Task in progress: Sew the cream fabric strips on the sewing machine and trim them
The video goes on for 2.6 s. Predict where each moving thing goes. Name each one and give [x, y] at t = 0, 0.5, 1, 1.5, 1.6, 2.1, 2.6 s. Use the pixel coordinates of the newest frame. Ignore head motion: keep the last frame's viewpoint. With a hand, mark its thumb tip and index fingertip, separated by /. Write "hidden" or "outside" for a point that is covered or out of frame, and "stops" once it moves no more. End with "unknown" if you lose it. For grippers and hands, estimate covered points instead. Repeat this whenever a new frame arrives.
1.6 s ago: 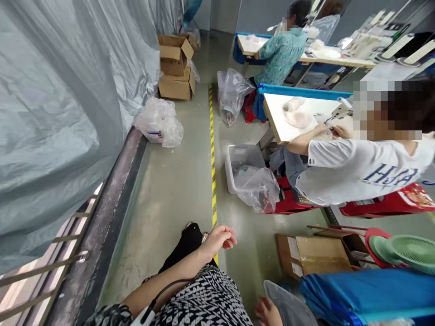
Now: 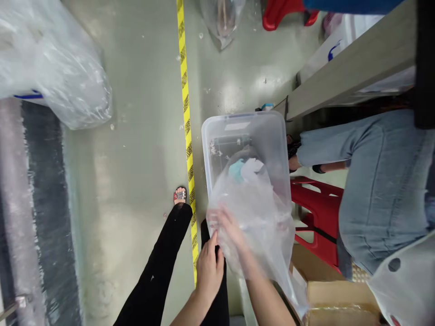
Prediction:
light blue paper ticket with QR codes: [237, 169] [236, 170] [249, 219] outside outside hidden hidden
translucent plastic bag: [255, 222] [255, 219] [268, 231] [297, 257] stops
left hand: [223, 252]/[219, 233] [229, 269]/[218, 239] outside/[221, 298] outside outside unknown
right hand: [222, 209]/[219, 204] [220, 182]/[224, 174] unknown

